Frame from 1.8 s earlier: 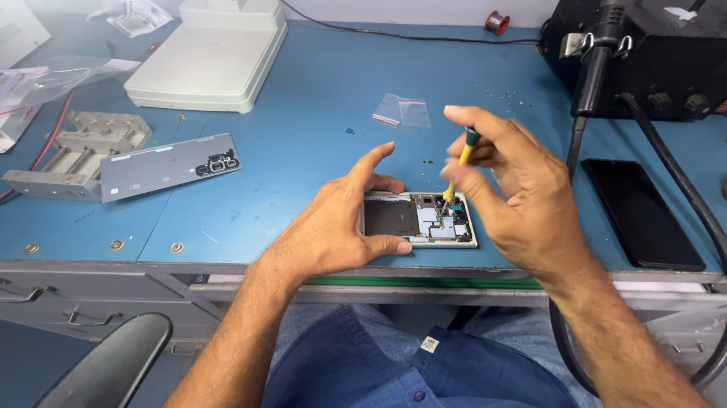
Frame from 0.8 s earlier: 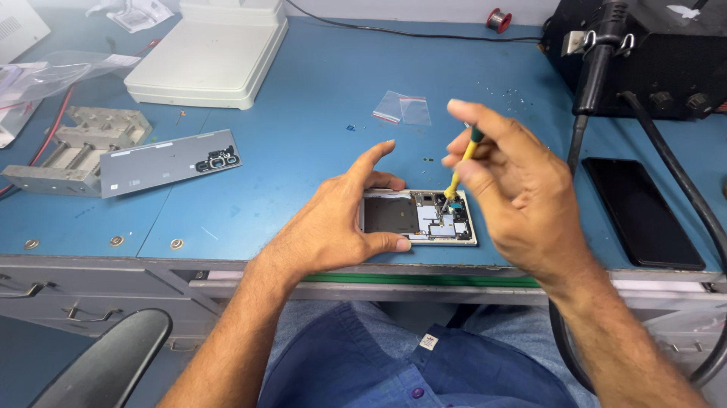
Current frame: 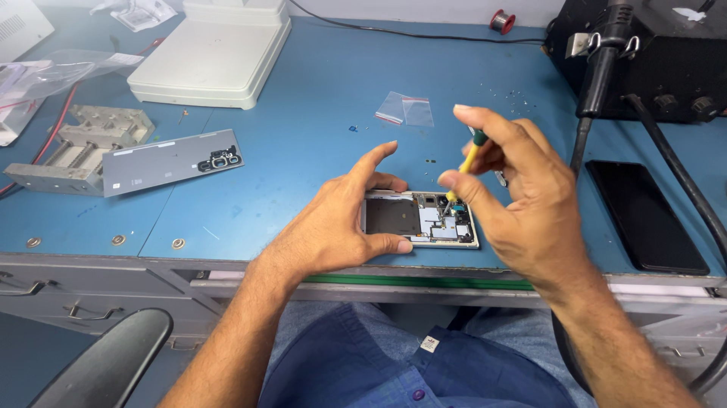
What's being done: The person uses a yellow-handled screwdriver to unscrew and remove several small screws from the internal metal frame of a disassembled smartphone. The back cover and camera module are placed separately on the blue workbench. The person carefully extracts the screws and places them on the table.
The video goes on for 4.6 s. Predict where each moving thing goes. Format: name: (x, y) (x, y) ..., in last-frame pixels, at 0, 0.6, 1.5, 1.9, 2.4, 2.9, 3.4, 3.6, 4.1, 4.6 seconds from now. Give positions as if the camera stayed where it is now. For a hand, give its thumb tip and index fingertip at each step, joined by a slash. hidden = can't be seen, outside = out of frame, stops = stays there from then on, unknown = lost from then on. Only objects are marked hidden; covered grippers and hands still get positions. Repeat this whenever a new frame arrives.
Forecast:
yellow screwdriver with green cap: (465, 170) (494, 157) (509, 188) (501, 203) (497, 195) (499, 193) (502, 192) (503, 193) (504, 189) (507, 182)
right hand: (455, 172)/(460, 112) (504, 151)/(510, 87) (518, 182)/(517, 126) (484, 206)/(497, 152) (496, 193)/(492, 144) (497, 191)/(496, 135) (504, 188)/(501, 139) (504, 189)/(503, 137) (503, 185)/(506, 133) (515, 187)/(527, 117)

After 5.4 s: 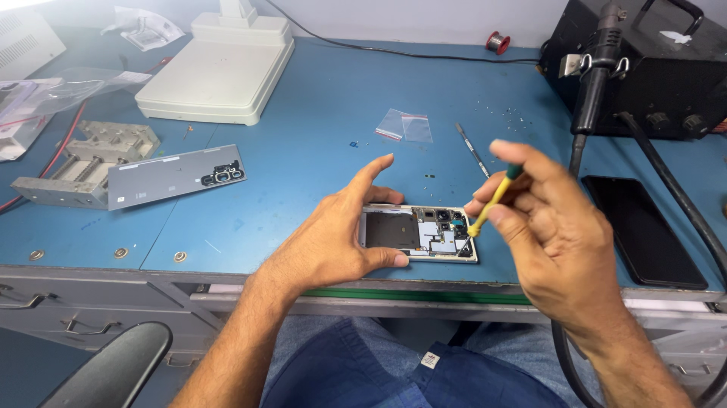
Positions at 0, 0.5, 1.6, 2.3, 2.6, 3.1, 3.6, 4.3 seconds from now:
yellow screwdriver with green cap: (490, 207) (480, 212) (486, 208) (484, 202) (466, 194) (449, 200) (435, 206) (440, 200)
right hand: (489, 212)/(495, 154) (474, 212)/(474, 168) (490, 198)/(485, 156) (487, 207)/(488, 137) (474, 197)/(481, 127) (450, 204)/(445, 143) (427, 209)/(420, 164) (438, 200)/(425, 149)

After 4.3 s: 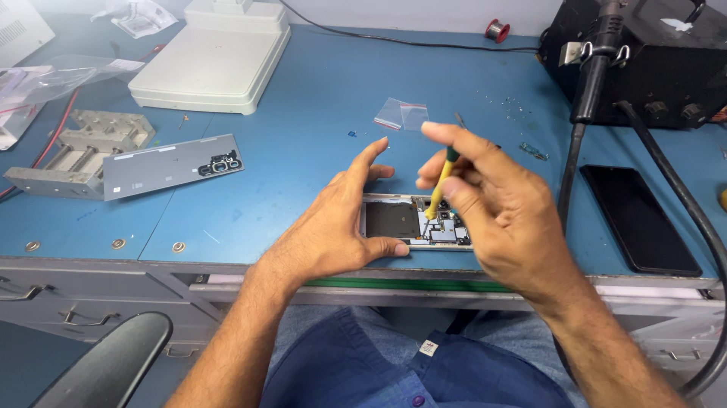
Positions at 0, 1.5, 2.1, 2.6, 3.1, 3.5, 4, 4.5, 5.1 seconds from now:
yellow screwdriver with green cap: (440, 189) (456, 151) (436, 162) (441, 161) (436, 155) (438, 159) (439, 159) (439, 158) (453, 149)
left hand: (406, 257)/(381, 139) (409, 256)/(383, 139) (409, 255)/(383, 139) (408, 257)/(383, 140) (406, 256)/(383, 140) (408, 257)/(383, 141) (410, 256)/(383, 143) (411, 249)/(385, 146) (406, 209)/(412, 161)
right hand: (437, 190)/(424, 138) (460, 155)/(463, 94) (428, 171)/(431, 117) (425, 155)/(425, 114) (432, 158)/(418, 113) (425, 156)/(417, 114) (430, 152)/(421, 113) (430, 156)/(424, 105) (460, 143)/(455, 81)

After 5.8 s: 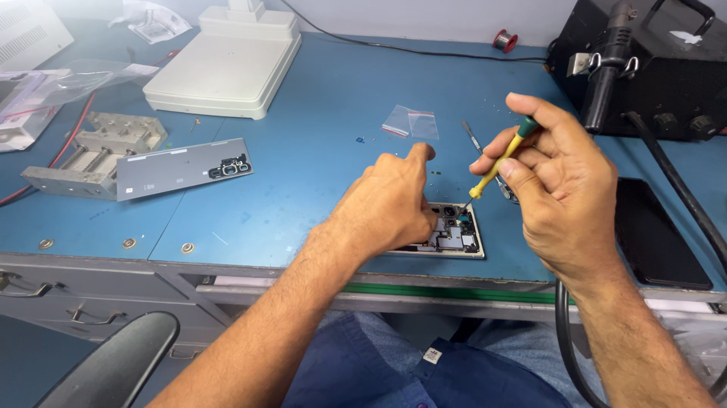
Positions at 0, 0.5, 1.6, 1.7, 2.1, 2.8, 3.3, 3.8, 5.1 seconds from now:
yellow screwdriver with green cap: (500, 164) (505, 161) (473, 164) (483, 159) (502, 148) (497, 171) (536, 149) (513, 160) (483, 159)
left hand: (418, 215)/(422, 152) (431, 218)/(439, 159) (405, 206)/(418, 150) (408, 208)/(423, 151) (427, 189)/(436, 137) (421, 200)/(439, 160) (435, 181)/(448, 160) (389, 166)/(408, 146) (370, 209)/(369, 166)
right hand: (504, 162)/(506, 103) (513, 155)/(520, 97) (480, 162)/(487, 112) (487, 157)/(495, 107) (512, 141)/(530, 96) (504, 171)/(508, 121) (549, 148)/(573, 98) (521, 155)/(532, 109) (483, 152)/(476, 113)

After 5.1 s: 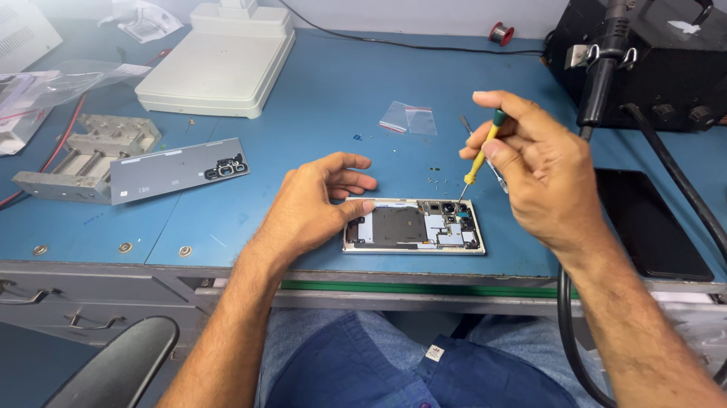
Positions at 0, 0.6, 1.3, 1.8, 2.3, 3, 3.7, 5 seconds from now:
yellow screwdriver with green cap: (482, 154) (480, 155) (482, 152) (487, 146) (497, 130) (529, 172) (525, 142) (515, 191)
left hand: (369, 206)/(367, 163) (371, 207)/(367, 163) (370, 207)/(367, 164) (369, 207)/(368, 164) (434, 181)/(433, 161) (398, 167)/(403, 159) (425, 194)/(421, 169) (405, 187)/(409, 171)
right hand: (481, 147)/(474, 108) (481, 142)/(469, 108) (485, 142)/(482, 96) (489, 148)/(498, 84) (504, 127)/(533, 81) (532, 170)/(552, 114) (535, 142)/(575, 105) (526, 184)/(537, 134)

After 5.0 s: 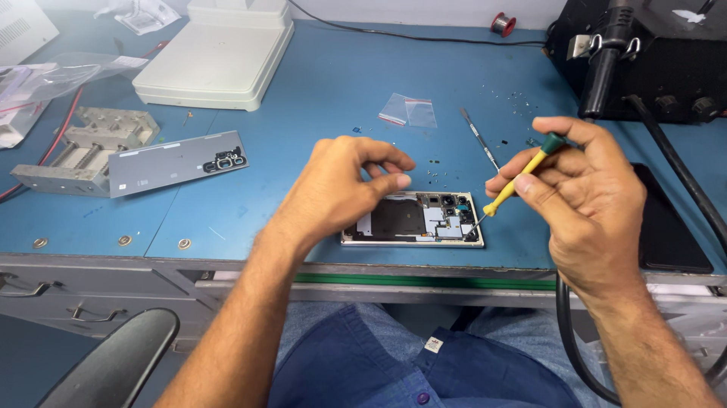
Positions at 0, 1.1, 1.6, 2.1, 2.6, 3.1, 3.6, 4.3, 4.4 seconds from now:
yellow screwdriver with green cap: (515, 184) (550, 173) (528, 186) (541, 171) (556, 159) (537, 160) (439, 137) (422, 141) (416, 143)
opened smartphone with exposed internals: (412, 219) (412, 219) (412, 219) (412, 219) (412, 219) (412, 219) (428, 220) (444, 223) (444, 223)
left hand: (405, 180)/(409, 164) (400, 158)/(418, 137) (358, 174)/(359, 152) (435, 209)/(437, 170) (455, 192)/(457, 182) (361, 148)/(371, 131) (396, 257)/(380, 148) (417, 264)/(398, 147) (417, 264)/(398, 147)
right hand: (526, 177)/(537, 126) (561, 165)/(584, 123) (537, 181)/(550, 132) (552, 166)/(575, 117) (569, 154)/(604, 106) (546, 157)/(579, 103) (440, 132)/(451, 79) (417, 139)/(421, 89) (413, 141)/(413, 91)

